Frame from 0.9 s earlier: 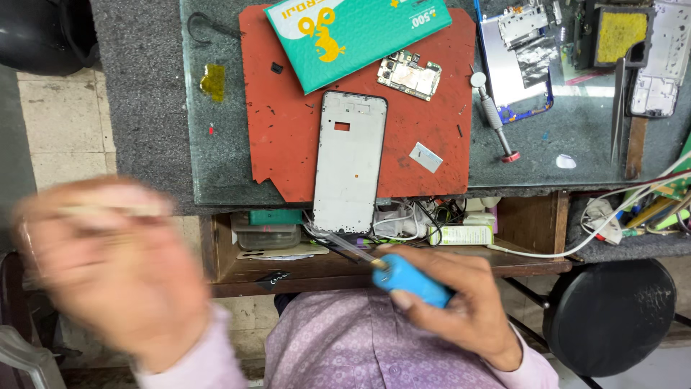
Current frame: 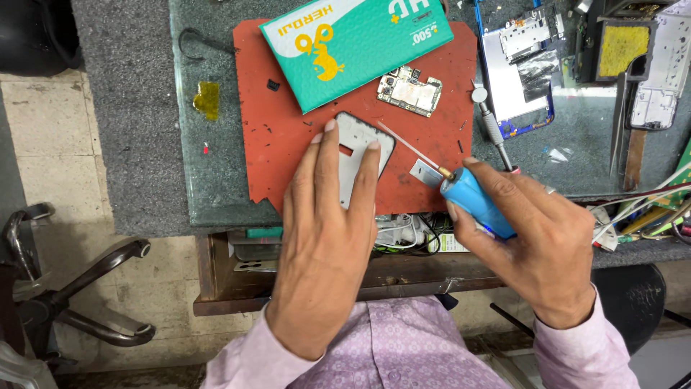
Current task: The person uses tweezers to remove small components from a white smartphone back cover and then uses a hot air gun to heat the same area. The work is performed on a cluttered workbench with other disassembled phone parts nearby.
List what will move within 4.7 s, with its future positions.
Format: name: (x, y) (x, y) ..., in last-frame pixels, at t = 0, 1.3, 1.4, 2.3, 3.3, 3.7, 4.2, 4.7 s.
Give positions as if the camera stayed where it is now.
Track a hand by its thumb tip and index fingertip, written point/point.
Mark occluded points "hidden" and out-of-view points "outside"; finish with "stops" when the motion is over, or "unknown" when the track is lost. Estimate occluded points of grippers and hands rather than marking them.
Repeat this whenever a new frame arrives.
blue handheld tool with thin metal tip: (473, 201) (469, 212) (469, 212) (466, 221) (466, 218) (465, 218) (462, 214) (468, 225)
left hand: (370, 209)/(367, 143) (370, 197)/(405, 146) (369, 197)/(406, 146) (376, 193)/(404, 147) (378, 189)/(405, 144) stops
right hand: (458, 205)/(474, 160) (451, 221)/(469, 174) (451, 221)/(469, 174) (449, 227)/(468, 184) (447, 224)/(467, 182) (446, 224)/(467, 180) (448, 220)/(465, 177) (452, 231)/(472, 189)

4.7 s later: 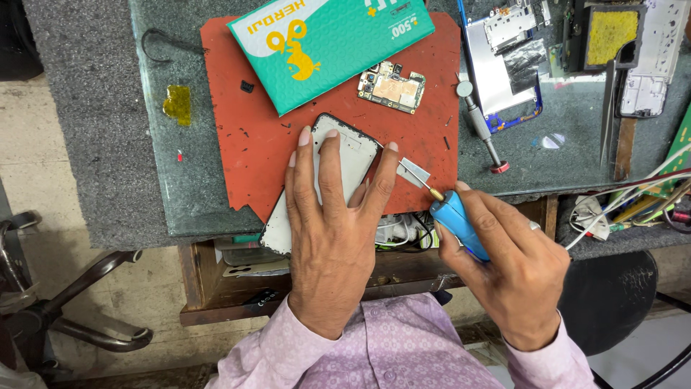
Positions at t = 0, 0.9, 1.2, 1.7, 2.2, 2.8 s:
white smartphone cover with black rim: (320, 186) (330, 189) (329, 189) (328, 177) (334, 176) (338, 173)
blue handheld tool with thin metal tip: (458, 223) (471, 242) (465, 258) (435, 269) (433, 265) (433, 261)
left hand: (369, 188)/(392, 145) (340, 207)/(290, 172) (323, 189)/(304, 184) (323, 176)/(310, 161) (335, 176)/(326, 161) (337, 180)/(328, 160)
right hand: (442, 229)/(461, 186) (454, 240)/(472, 204) (448, 259)/(463, 222) (422, 272)/(427, 232) (420, 270)/(428, 232) (418, 266)/(427, 226)

